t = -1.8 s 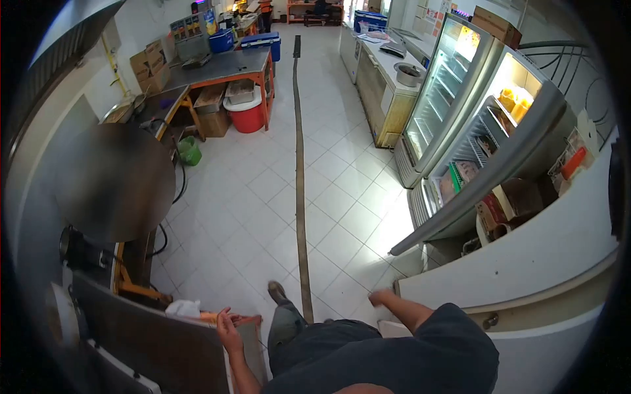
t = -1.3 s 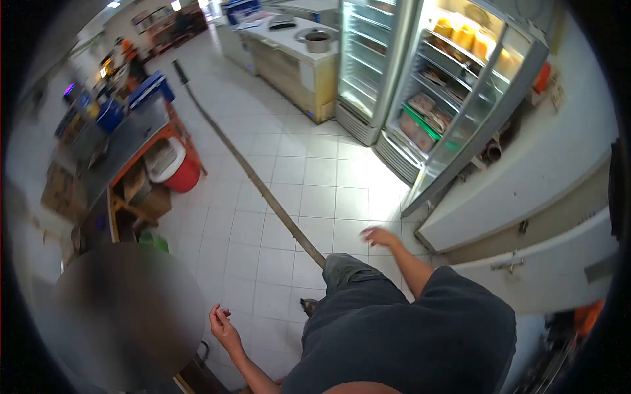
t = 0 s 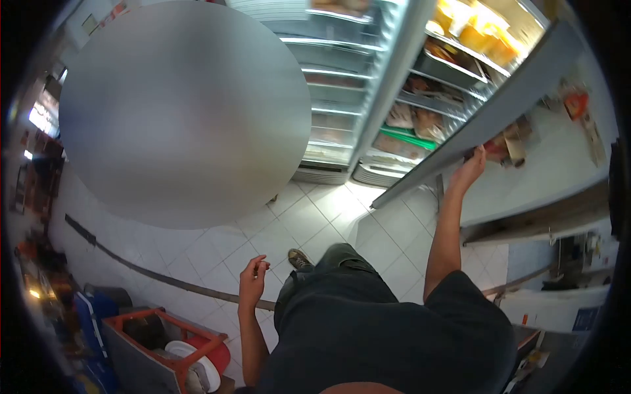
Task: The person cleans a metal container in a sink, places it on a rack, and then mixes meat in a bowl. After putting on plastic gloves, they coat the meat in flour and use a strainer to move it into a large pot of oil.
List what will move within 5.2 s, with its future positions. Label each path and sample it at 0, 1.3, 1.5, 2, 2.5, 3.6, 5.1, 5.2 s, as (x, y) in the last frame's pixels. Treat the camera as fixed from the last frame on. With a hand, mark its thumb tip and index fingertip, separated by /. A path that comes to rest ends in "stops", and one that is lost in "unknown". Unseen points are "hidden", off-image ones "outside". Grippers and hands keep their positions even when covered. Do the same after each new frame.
metal pot of meat: hidden (165, 165) (159, 268) (267, 390) outside outside hidden hidden
pink plastic spoon: hidden (174, 165) (174, 165) outside outside outside (184, 360) (187, 362)
rectangular tub of flour: (196, 380) (196, 380) (196, 380) (196, 380) (196, 380) hidden (202, 392) outside
left hand: (264, 262)/(264, 256) (155, 221)/(165, 225) (168, 289)/(178, 290) (282, 385)/(292, 390) outside outside (218, 392)/(220, 392) outside
right hand: (481, 148)/(477, 140) (184, 170)/(183, 172) (178, 245)/(175, 250) outside outside outside (193, 378)/(193, 376) (192, 377)/(191, 375)

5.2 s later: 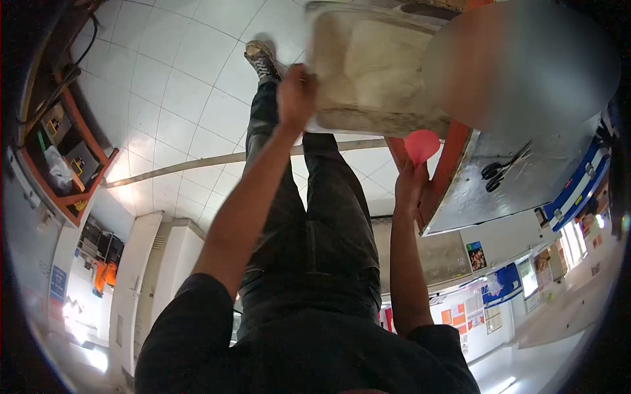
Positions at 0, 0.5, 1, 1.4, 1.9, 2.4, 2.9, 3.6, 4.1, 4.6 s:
pink plastic spoon: (421, 149) (444, 110) (400, 107) hidden hidden hidden hidden hidden hidden hidden
rectangular tub of flour: (380, 71) (326, 87) (198, 183) hidden hidden hidden hidden hidden hidden hidden
purple cloth: hidden hidden hidden hidden hidden hidden hidden hidden (540, 29) (552, 73)
left hand: (314, 78)/(307, 74) (227, 93)/(219, 87) (80, 232)/(91, 224) unknown
right hand: (410, 159)/(414, 152) (425, 117)/(423, 121) (394, 141)/(388, 138) unknown

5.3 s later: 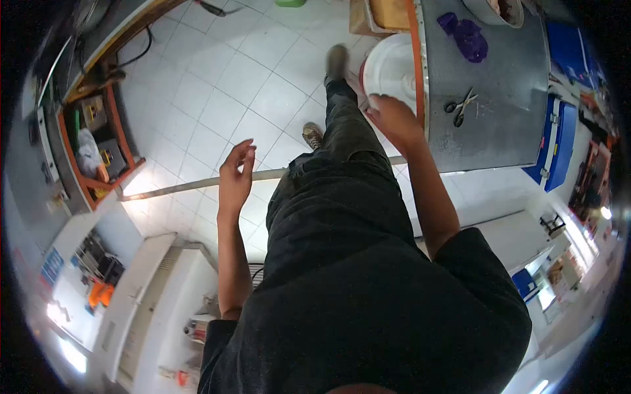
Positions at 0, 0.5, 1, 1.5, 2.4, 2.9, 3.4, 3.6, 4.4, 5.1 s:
left hand: (253, 150)/(252, 141) (230, 192)/(229, 182) (255, 24)/(254, 23) outside unknown
right hand: (370, 112)/(373, 100) (344, 133)/(344, 114) outside outside unknown

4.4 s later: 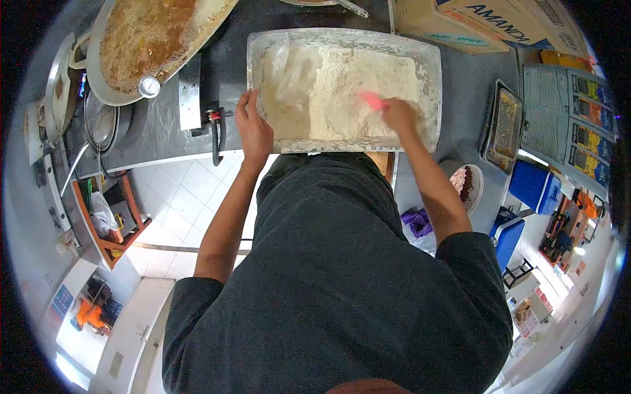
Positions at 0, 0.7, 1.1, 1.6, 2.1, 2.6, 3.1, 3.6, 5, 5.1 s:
pink plastic spoon: (373, 100) (351, 117) (349, 114) (353, 114) (362, 104) (385, 115) (440, 157) (432, 184) (358, 104) (357, 103)
rectangular tub of flour: (343, 91) (345, 92) (346, 92) (354, 88) (361, 87) (364, 90) (366, 90) (368, 91) (359, 88) (359, 87)
left hand: (257, 118)/(257, 91) (256, 118)/(258, 91) (258, 118)/(261, 91) (270, 112)/(275, 87) (278, 96)/(288, 74) (280, 96)/(292, 73) (282, 96)/(293, 73) (280, 96)/(294, 73) (280, 94)/(289, 72) (280, 94)/(289, 72)
right hand: (382, 111)/(381, 110) (362, 119)/(361, 118) (359, 121)/(361, 119) (360, 122)/(358, 119) (367, 114)/(366, 114) (390, 125)/(389, 127) (435, 170)/(433, 168) (425, 194)/(426, 195) (361, 111)/(359, 109) (365, 108)/(363, 106)

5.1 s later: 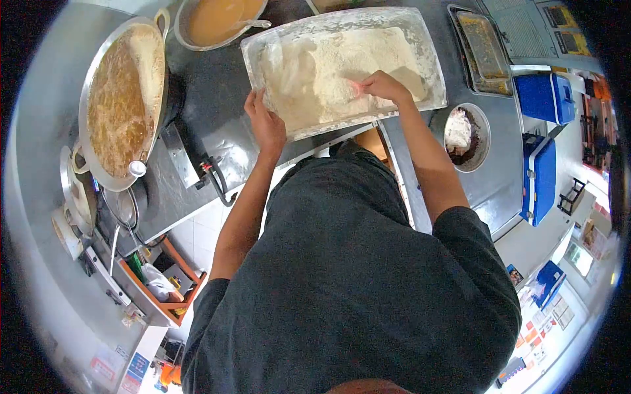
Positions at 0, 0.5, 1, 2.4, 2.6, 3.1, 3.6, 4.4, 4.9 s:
pink plastic spoon: (350, 88) (401, 79) (463, 141) (465, 96) (377, 86) (354, 71) (349, 74) (348, 64) (379, 131)
rectangular tub of flour: (343, 71) (349, 73) (358, 74) (351, 69) (346, 72) (330, 83) (315, 98) stops
flour-dusted clear plastic piece: (284, 64) (284, 64) (284, 64) (284, 64) (277, 68) (260, 79) (243, 90) (241, 161) (310, 188)
left hand: (267, 114)/(264, 88) (268, 114)/(267, 89) (268, 115)/(269, 88) (268, 114)/(267, 90) (269, 114)/(264, 90) (261, 132)/(251, 109) (257, 117)/(247, 99) (217, 183)/(213, 178) (291, 205)/(288, 198)
right hand: (361, 90)/(358, 89) (419, 91)/(417, 91) (465, 149)/(466, 148) (471, 115)/(473, 111) (398, 90)/(399, 83) (366, 79)/(369, 73) (362, 82)/(364, 76) (357, 83)/(360, 77) (363, 176)/(361, 166)

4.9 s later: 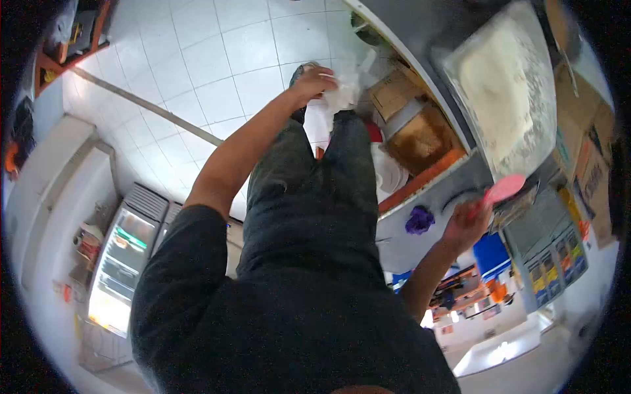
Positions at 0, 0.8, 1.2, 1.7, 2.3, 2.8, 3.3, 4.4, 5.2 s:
pink plastic spoon: (503, 189) (417, 161) (466, 236) (465, 223) (465, 223) (465, 223) hidden hidden hidden
left hand: (336, 86)/(336, 75) (277, 113)/(271, 107) (259, 106)/(257, 98) (347, 115)/(353, 112) (303, 243)/(307, 235) (278, 248)/(279, 238) (288, 272)/(289, 266) (349, 300)/(350, 298) (337, 315)/(336, 315)
right hand: (485, 204)/(485, 193) (420, 186)/(419, 180) (455, 243)/(455, 241) (391, 258)/(395, 254) (232, 229)/(228, 223) (202, 237)/(200, 234) (230, 252)/(228, 249) (331, 330)/(331, 330) (325, 330)/(325, 329)

